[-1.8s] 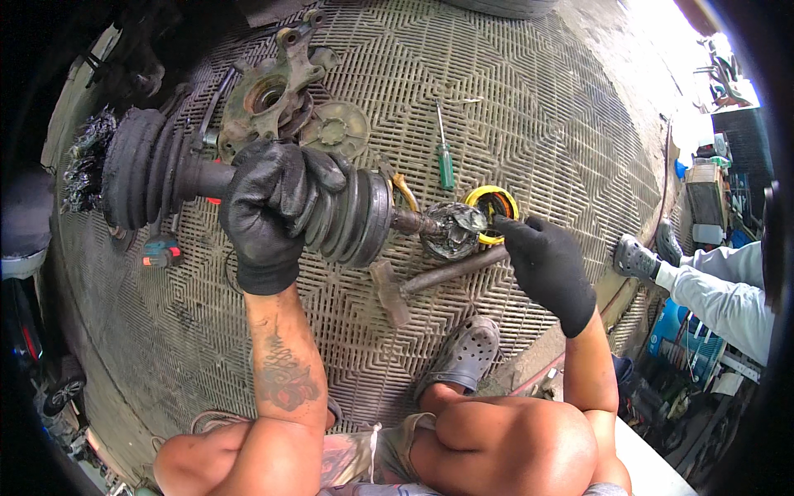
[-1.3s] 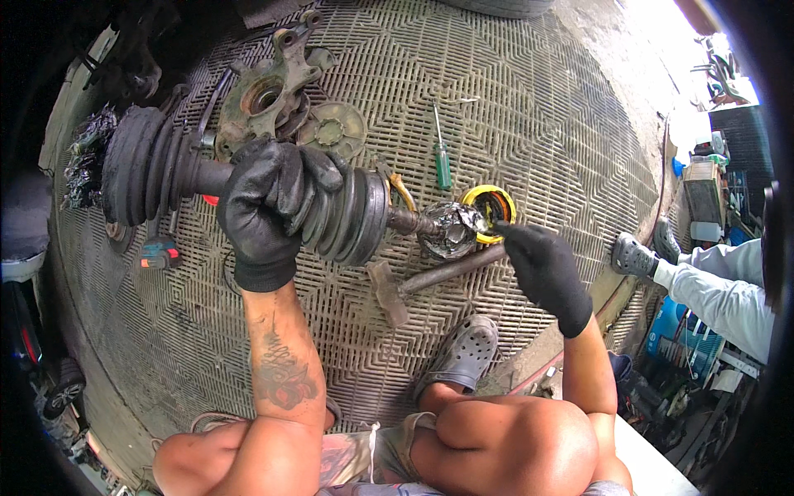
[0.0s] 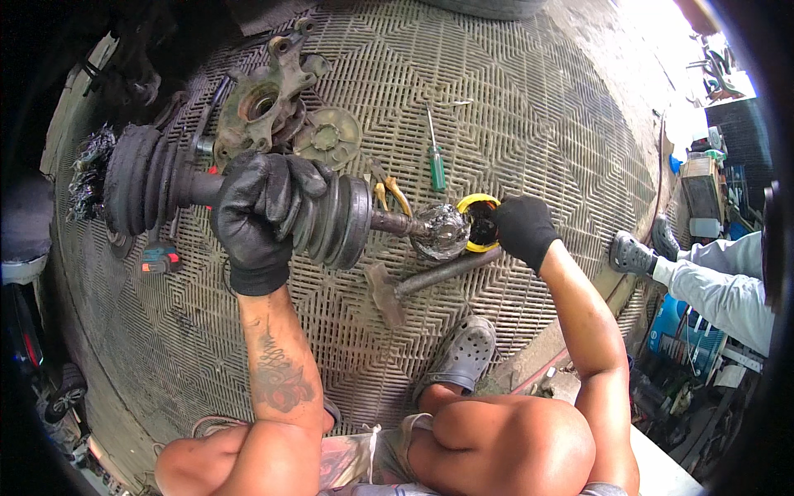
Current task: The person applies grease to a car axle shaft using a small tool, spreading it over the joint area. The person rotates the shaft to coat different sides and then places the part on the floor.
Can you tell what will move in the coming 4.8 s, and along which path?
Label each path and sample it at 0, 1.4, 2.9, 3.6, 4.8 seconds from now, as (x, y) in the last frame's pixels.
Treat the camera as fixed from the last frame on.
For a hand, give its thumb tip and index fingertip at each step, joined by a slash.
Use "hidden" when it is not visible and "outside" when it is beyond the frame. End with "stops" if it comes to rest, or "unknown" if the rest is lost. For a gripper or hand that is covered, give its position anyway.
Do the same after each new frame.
metal spoon: (493, 216) (482, 245) (489, 225) (488, 223) (513, 214)
right hand: (502, 225)/(503, 225) (494, 261)/(490, 260) (511, 244)/(500, 228) (517, 220)/(509, 212) (533, 212)/(530, 211)

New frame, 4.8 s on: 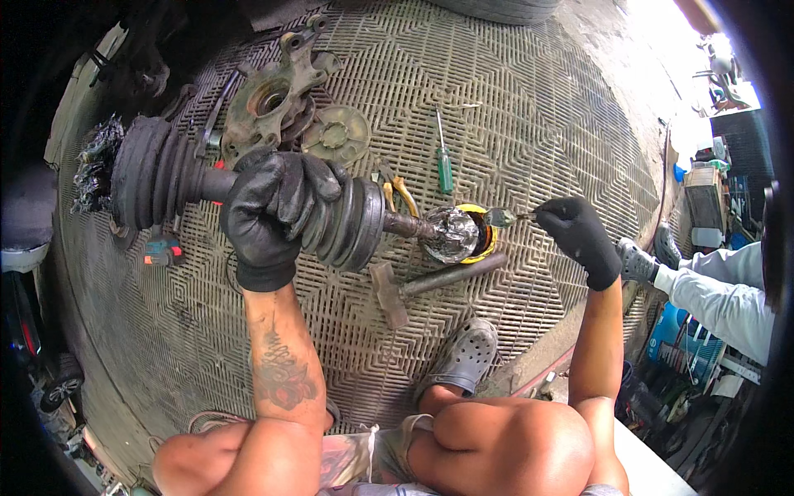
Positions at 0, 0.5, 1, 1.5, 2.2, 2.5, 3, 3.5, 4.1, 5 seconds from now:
car axle shaft with black rubber boots: (272, 198) (272, 199) (275, 198) (290, 205) (281, 221) (271, 223) (261, 254) (226, 272) (249, 272) (326, 219)
metal spoon: (517, 217) (485, 241) (486, 242) (492, 237) (491, 227) stops
left hand: (258, 166)/(267, 207) (263, 166)/(268, 209) (269, 163)/(265, 211) (264, 172)/(266, 216) (265, 189)/(273, 230) (263, 182)/(266, 228) (240, 240)/(248, 291) (190, 269)/(207, 327) (192, 252)/(232, 320) (332, 203)/(379, 226)
right hand: (536, 216)/(533, 215) (512, 239)/(512, 239) (509, 247)/(504, 246) (500, 247)/(503, 233) (484, 280)/(492, 262) (493, 295)/(502, 270) (420, 273)/(425, 254) (449, 295)/(449, 276) (468, 275)/(473, 252) (439, 308)/(442, 289)

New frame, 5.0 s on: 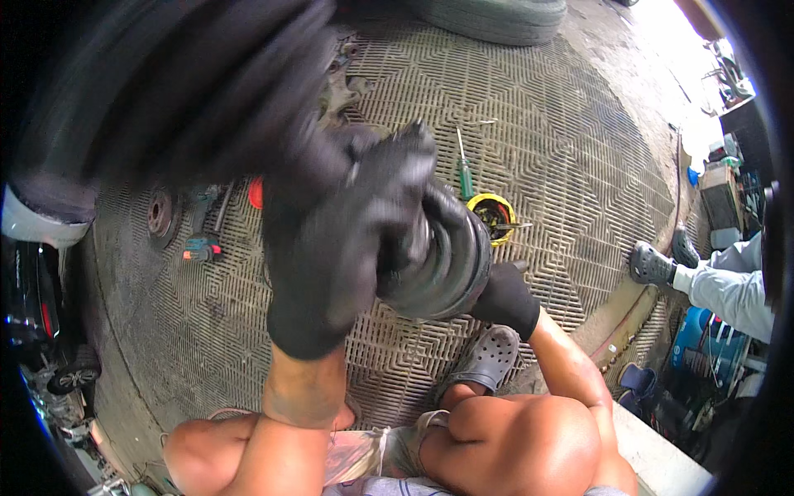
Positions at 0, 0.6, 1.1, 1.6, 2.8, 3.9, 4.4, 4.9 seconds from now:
car axle shaft with black rubber boots: (360, 205) (307, 230) (298, 185) (369, 207) (361, 197) (353, 197) (346, 205) (356, 213)
left hand: (370, 152)/(402, 175) (292, 185)/(321, 245) (279, 121)/(297, 142) (403, 162)/(414, 181) (385, 165)/(405, 170) (361, 186)/(356, 197) (347, 137)/(351, 191) (341, 190)/(341, 229)
right hand: (461, 304)/(464, 287) (481, 274)/(487, 260) (460, 321)/(458, 288) (445, 292)/(446, 277) (447, 271)/(456, 249) (455, 276)/(452, 253) (468, 292)/(473, 272) (537, 236)/(540, 229)

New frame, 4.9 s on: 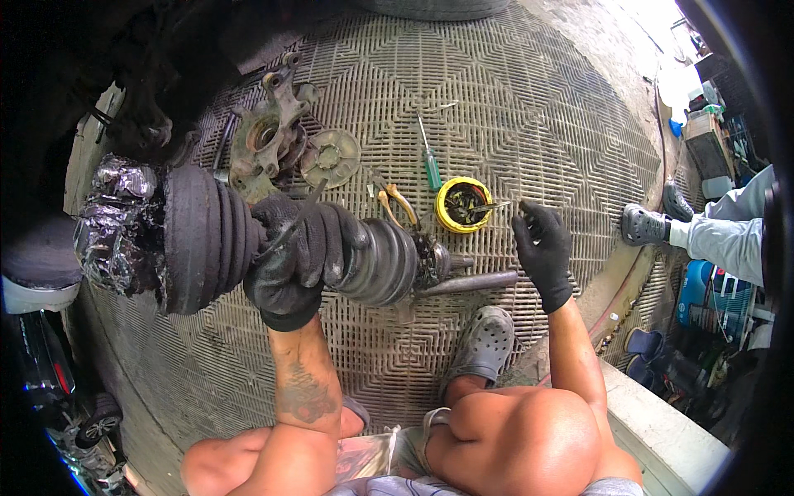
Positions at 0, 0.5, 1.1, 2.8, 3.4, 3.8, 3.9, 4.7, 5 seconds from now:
car axle shaft with black rubber boots: (304, 248) (332, 232) (362, 212) (351, 224) (349, 215) stops
metal spoon: (489, 207) (489, 207) (489, 207) (542, 244) (532, 257) (519, 268) (511, 275) (541, 280) (533, 269)
left hand: (282, 230)/(295, 264) (295, 186)/(315, 233) (310, 153)/(337, 199) (295, 172)/(313, 219) (294, 165)/(311, 212) (294, 161)/(309, 207) stops
right hand: (519, 220)/(521, 212) (471, 283)/(474, 249) (481, 281)/(485, 258) (560, 270)/(552, 262) (553, 287)/(548, 281) (530, 317)/(532, 291) (521, 322)/(521, 302) (559, 300)/(552, 302) (543, 294)/(542, 282)

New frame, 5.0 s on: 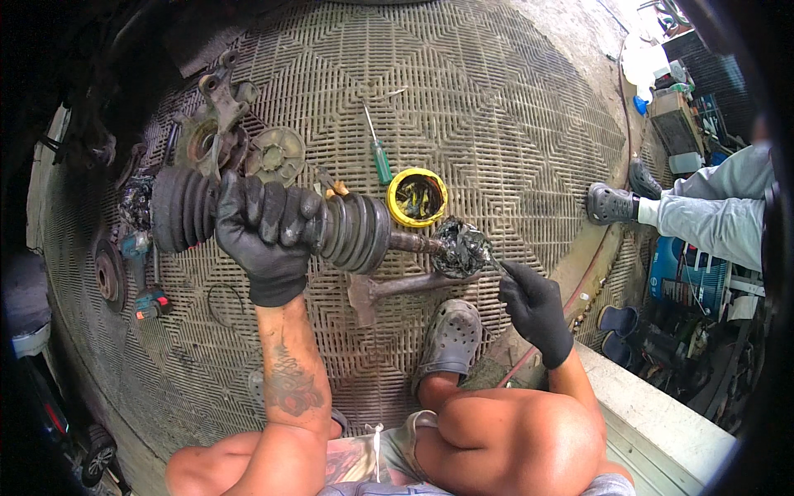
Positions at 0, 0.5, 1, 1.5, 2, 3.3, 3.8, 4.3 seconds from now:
car axle shaft with black rubber boots: (285, 224) (281, 224) (282, 223) (283, 229) (283, 224) (288, 231) (293, 229) (300, 267)
metal spoon: (494, 260) (479, 237) (515, 238) (476, 248) (486, 265) (475, 254) (517, 250) (452, 194)
left hand: (225, 172)/(246, 222) (222, 175)/(240, 221) (220, 178)/(238, 222) (223, 183)/(243, 229) (225, 176)/(242, 221) (233, 185)/(257, 227) (242, 186)/(265, 233) (232, 247)/(270, 292)
right hand: (506, 285)/(504, 272) (504, 267)/(486, 237) (522, 268)/(517, 243) (511, 277)/(491, 242) (499, 296)/(494, 274) (483, 263)/(480, 282) (530, 262)/(520, 276) (478, 198)/(473, 184)

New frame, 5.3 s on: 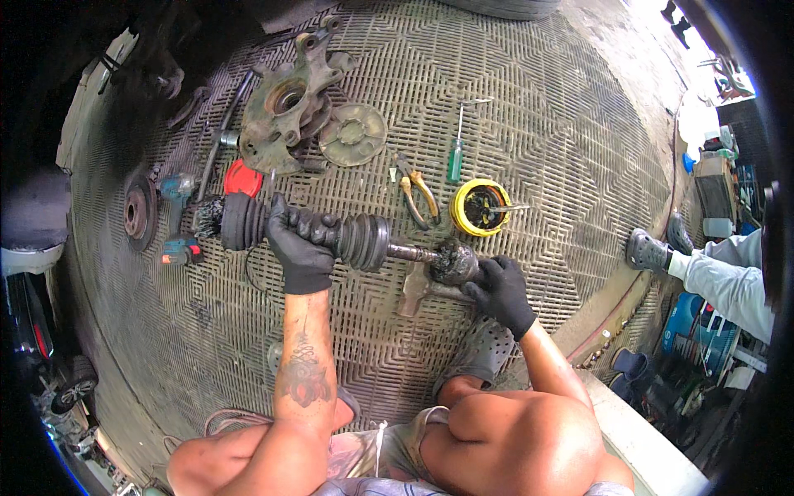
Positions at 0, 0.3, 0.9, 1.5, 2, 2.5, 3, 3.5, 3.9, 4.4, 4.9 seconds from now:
car axle shaft with black rubber boots: (320, 234) (333, 235) (347, 243) (346, 239) (317, 219) (258, 144) (290, 166) (389, 184) (308, 160) (206, 194) (224, 269)
short sledgehammer: (443, 291) (454, 291) (458, 294) (400, 331) stops
left hand: (272, 195)/(288, 225) (296, 206)/(308, 223) (312, 217)/(323, 224) (310, 217)/(316, 228) (285, 175)/(288, 216) (280, 75)/(301, 86) (323, 125)/(334, 88) (433, 175)/(449, 126) (318, 97)/(337, 104) (203, 124)/(214, 132) (180, 243)/(185, 256)
right hand: (467, 289)/(478, 261) (484, 280)/(492, 261) (466, 307)/(472, 285) (421, 336)/(413, 317) (450, 280)/(455, 257) (398, 264)/(402, 190) (337, 279)/(321, 166) (373, 284)/(373, 228) (334, 254)/(336, 210) (356, 261)/(337, 183) (358, 269)/(357, 254)

